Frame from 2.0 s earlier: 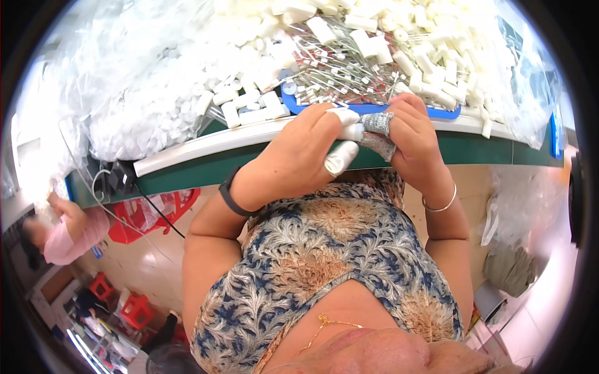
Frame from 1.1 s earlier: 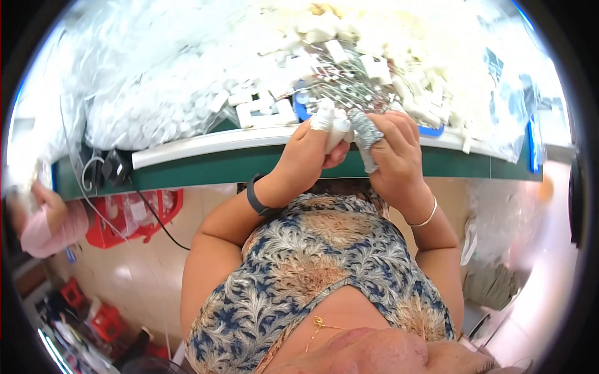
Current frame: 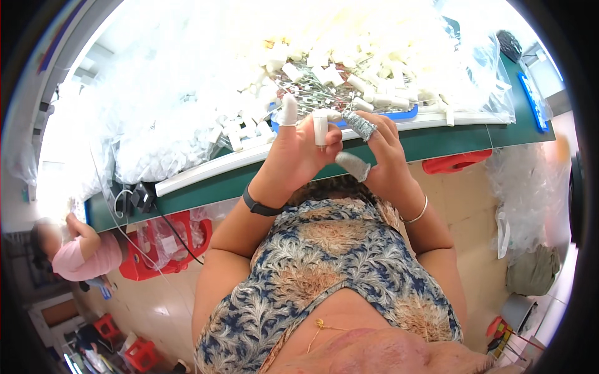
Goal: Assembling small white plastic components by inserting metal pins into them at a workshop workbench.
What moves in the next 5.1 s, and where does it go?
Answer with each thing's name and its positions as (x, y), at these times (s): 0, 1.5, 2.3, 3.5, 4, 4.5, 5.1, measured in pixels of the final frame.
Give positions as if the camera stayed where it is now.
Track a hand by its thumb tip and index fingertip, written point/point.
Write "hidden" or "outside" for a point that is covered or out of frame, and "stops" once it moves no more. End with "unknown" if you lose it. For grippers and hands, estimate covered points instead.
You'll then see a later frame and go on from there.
left hand: (294, 98)/(334, 121) (415, 81)/(438, 75) (395, 42)/(407, 29) (284, 128)/(285, 108) (277, 131)/(275, 116) (263, 134)/(269, 120) (276, 141)/(276, 131)
right hand: (345, 152)/(353, 131) (447, 64)/(443, 63) (426, 80)/(423, 71) (414, 84)/(422, 68) (387, 124)/(388, 113) (371, 127)/(374, 112) (330, 154)/(325, 147)

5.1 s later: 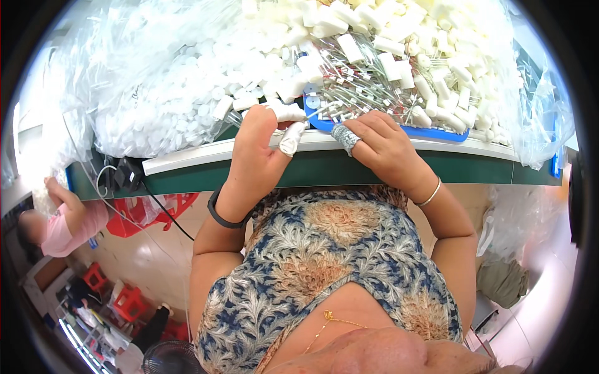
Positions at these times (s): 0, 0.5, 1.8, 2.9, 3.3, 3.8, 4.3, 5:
metal pin with white sleeve: hidden (355, 119) hidden (373, 130) (376, 128) (370, 131) (363, 141) hidden
translucent round plastic cap: hidden hidden hidden hidden (323, 113) (337, 119) (352, 136) (350, 132)
left hand: (296, 129)/(298, 116) (314, 136)/(320, 125) (345, 153)/(357, 141) (246, 91)/(250, 75) (310, 123)/(325, 98) (327, 126)/(337, 101) (347, 143)/(354, 122) (352, 146)/(354, 118)
right hand: (356, 152)/(354, 144) (381, 122)/(391, 93) (378, 130)/(370, 113) (375, 139)/(383, 128) (373, 139)/(386, 123) (374, 142)/(390, 131) (379, 147)/(388, 136) (360, 158)/(373, 121)

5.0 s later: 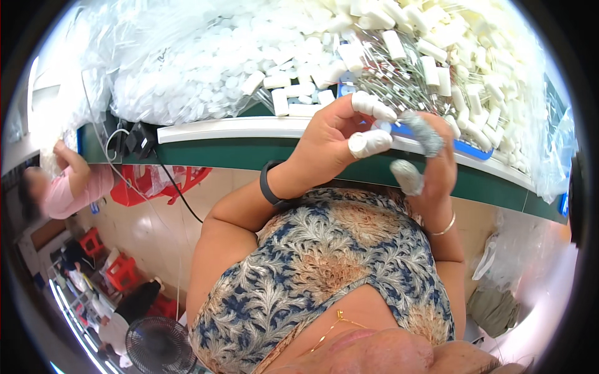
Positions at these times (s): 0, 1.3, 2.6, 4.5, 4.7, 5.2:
translucent round plastic cap: (384, 128) (398, 100) hidden hidden hidden hidden
white foam roller: hidden (363, 110) (381, 118) (392, 135) (386, 143) (386, 137)
left hand: (384, 143)/(389, 115) (347, 115)/(356, 106) (371, 128)/(373, 103) (374, 148)/(367, 133) (382, 161)/(376, 146) (393, 145)/(379, 139)
right hand: (389, 157)/(407, 121) (391, 117)/(405, 86) (397, 134)/(411, 107) (407, 154)/(417, 138) (409, 157)/(416, 157) (406, 160)/(412, 153)

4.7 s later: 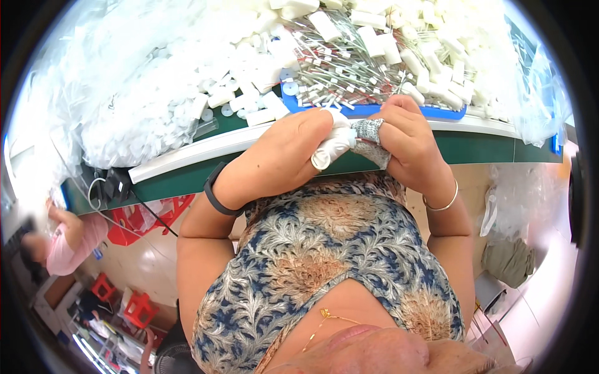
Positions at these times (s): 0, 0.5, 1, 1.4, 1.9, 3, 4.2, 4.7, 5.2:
white foam roller: (344, 131) (342, 125) (326, 130) (326, 118) (345, 123) hidden hidden hidden hidden
metal pin with white sleeve: hidden hidden hidden hidden hidden hidden hidden (353, 95) (339, 123)
left hand: (343, 151)/(333, 137) (348, 133)/(336, 129) (315, 104)/(341, 120) (324, 88)/(339, 115) (319, 96)/(365, 106) (216, 129)/(219, 109) (269, 97)/(278, 85) (282, 115)/(283, 100) (314, 130)/(313, 116)
right hand: (374, 139)/(380, 139) (370, 143)/(373, 135) (363, 144)/(362, 129) (363, 140)/(359, 125) (355, 140)/(364, 102) (408, 114)/(434, 119) (355, 107)/(358, 93) (366, 101)/(378, 68) (355, 130)/(365, 93)

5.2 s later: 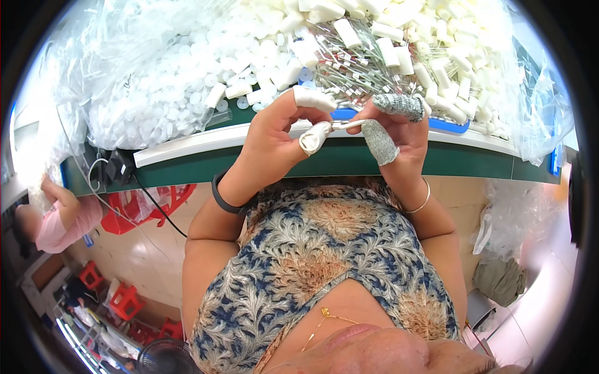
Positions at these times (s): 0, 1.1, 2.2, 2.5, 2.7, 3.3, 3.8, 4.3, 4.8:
translucent round plastic cap: hidden hidden hidden hidden hidden hidden (305, 100) (316, 108) (329, 120)
left hand: (324, 129)/(325, 117) (330, 128)/(334, 117) (335, 136)/(343, 125) (341, 138)/(345, 129) (341, 143)/(344, 129) (229, 96)/(233, 86) (292, 99)/(312, 91) (306, 115)/(320, 95) (325, 134)/(333, 108)
right hand: (363, 132)/(375, 98) (365, 133)/(366, 112) (365, 141)/(374, 128) (365, 151)/(374, 136) (358, 153)/(358, 131) (363, 130)/(370, 115) (354, 134)/(365, 121) (358, 135)/(378, 134) (361, 140)/(380, 138)

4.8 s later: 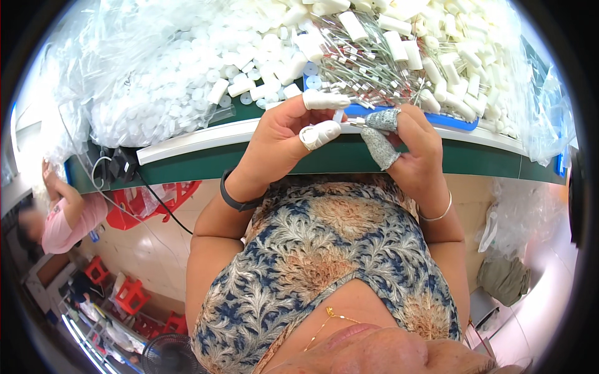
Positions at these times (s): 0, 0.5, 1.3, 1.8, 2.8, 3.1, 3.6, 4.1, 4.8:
metal pin with white sleeve: (357, 121) hidden hidden (335, 138) (341, 105) (352, 105) hidden hidden (319, 120)
translucent round plastic cap: (339, 116) (348, 130) (354, 135) (357, 139) (352, 112) (374, 113) hidden hidden hidden
white foam roller: hidden hidden hidden hidden (330, 115) (323, 90) (355, 124) (360, 112) (350, 123)
left hand: (334, 130)/(342, 103) (344, 138)/(351, 123) (351, 154)/(352, 132) (221, 105)/(220, 86) (312, 105)/(315, 97) (311, 99)/(311, 75) (348, 141)/(338, 120) (205, 115)/(213, 110) (299, 128)/(315, 117)
right hand: (371, 137)/(390, 136) (376, 150)/(379, 146) (361, 167)/(350, 148) (357, 155)/(355, 126) (347, 120)/(357, 87) (366, 125)/(370, 99) (352, 137)/(363, 101) (358, 125)/(371, 94) (344, 142)/(358, 112)

